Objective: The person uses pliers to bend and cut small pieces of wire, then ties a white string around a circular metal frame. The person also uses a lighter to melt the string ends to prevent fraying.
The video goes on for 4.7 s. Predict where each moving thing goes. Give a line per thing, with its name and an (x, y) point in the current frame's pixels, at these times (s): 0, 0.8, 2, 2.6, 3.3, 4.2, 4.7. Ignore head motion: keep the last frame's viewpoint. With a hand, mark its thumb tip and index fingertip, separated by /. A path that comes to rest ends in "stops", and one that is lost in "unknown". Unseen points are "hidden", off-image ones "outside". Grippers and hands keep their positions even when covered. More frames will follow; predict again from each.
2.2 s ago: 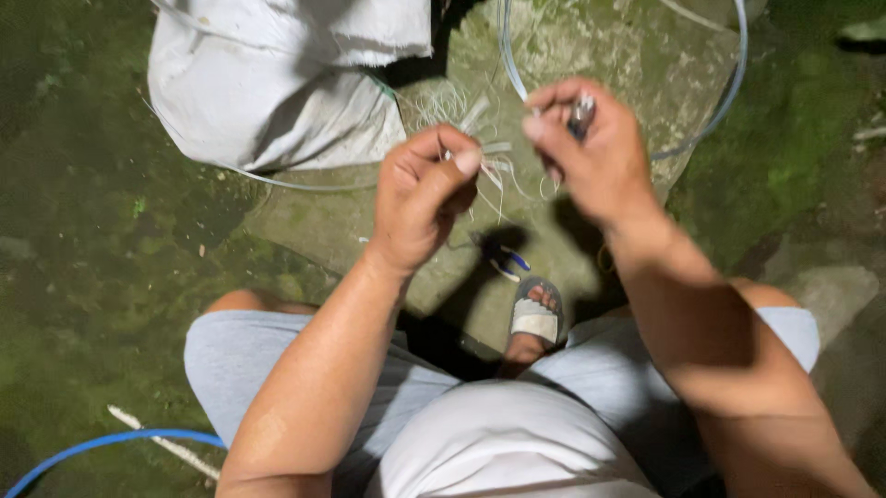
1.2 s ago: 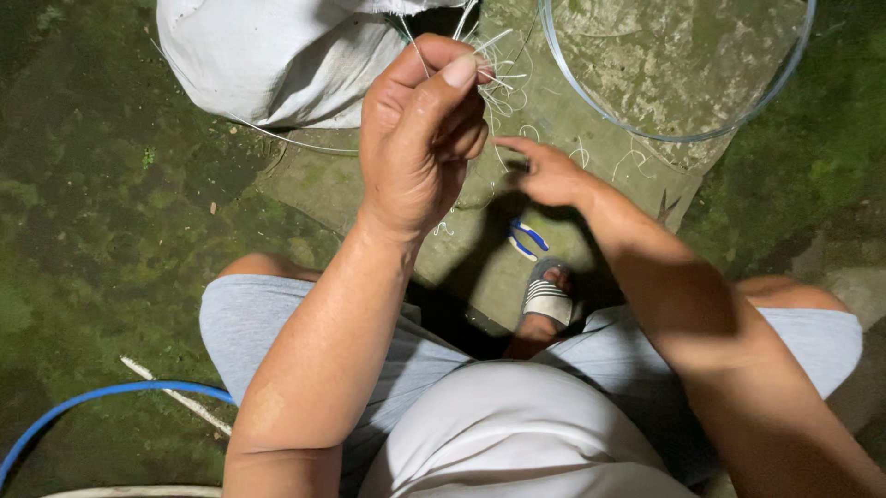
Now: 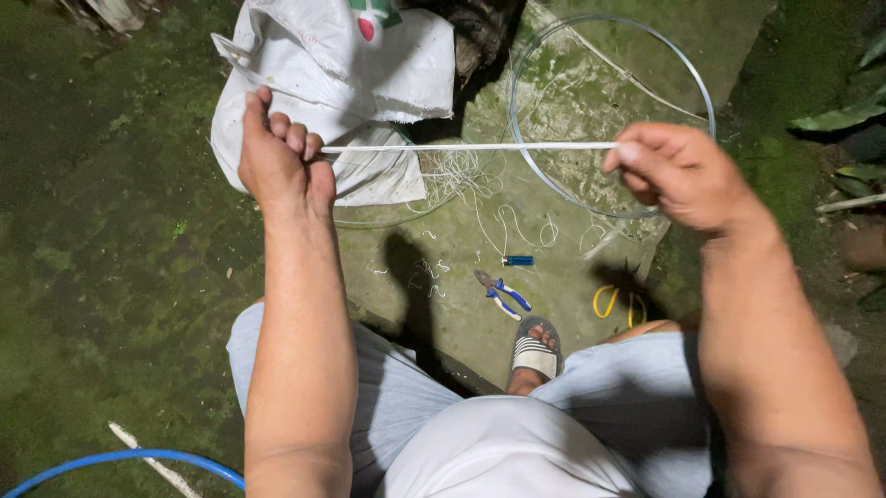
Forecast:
bundle of white strings: (464, 147) (580, 124) (505, 86) (465, 81) (445, 167) (491, 113) (505, 103)
left hand: (251, 97)/(266, 91) (518, 151)/(506, 105) (323, 131)/(339, 151) (275, 125)/(285, 143) (274, 119)/(293, 134) (300, 133)/(313, 147) (252, 142)/(266, 163)
right hand: (628, 151)/(613, 169) (608, 112)/(589, 128) (687, 48)/(673, 75) (655, 45)/(645, 77) (571, 123)/(565, 140) (679, 73)/(660, 85) (706, 55)/(687, 71)

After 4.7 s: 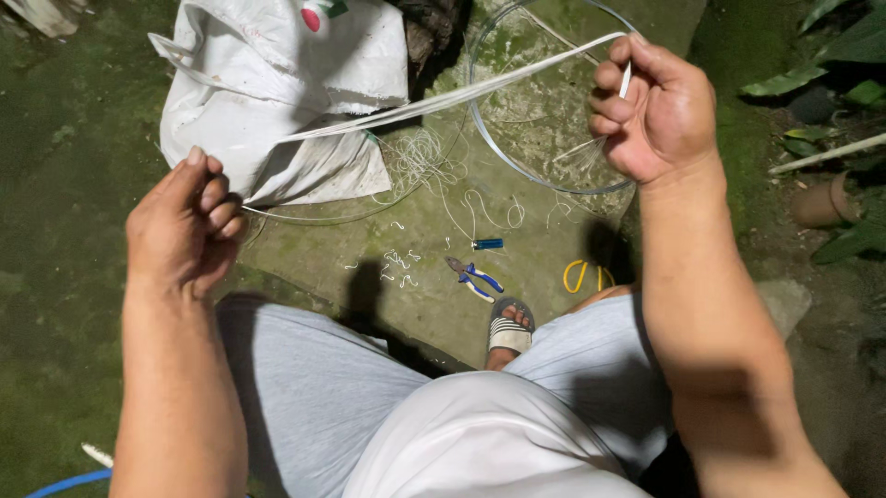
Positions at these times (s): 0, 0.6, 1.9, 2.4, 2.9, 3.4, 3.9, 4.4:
bundle of white strings: (450, 98) (433, 116) (560, 68) (561, 78) (217, 130) (220, 262) (255, 333) (255, 333)
left hand: (194, 154)/(211, 175) (202, 218)/(212, 234) (53, 261)/(83, 273) outside (131, 115)/(169, 130) (144, 276)/(146, 299) (131, 270)/(140, 281) (302, 173)/(300, 181)
right hand: (642, 39)/(625, 56) (628, 9)/(608, 28) (629, 8)/(611, 29) outside/(621, 40) (251, 141)/(274, 161) (310, 225)/(330, 236) (355, 285)/(339, 262) (394, 155)/(392, 151)

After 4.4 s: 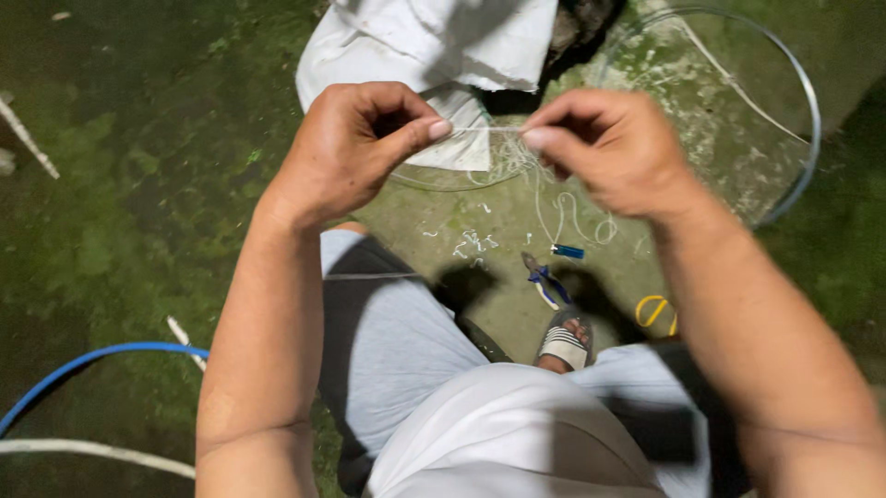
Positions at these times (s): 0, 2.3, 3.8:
single white string: (487, 130) outside (879, 91)
left hand: (443, 131)/(435, 139) (616, 67)/(628, 86) (826, 145)/(850, 82)

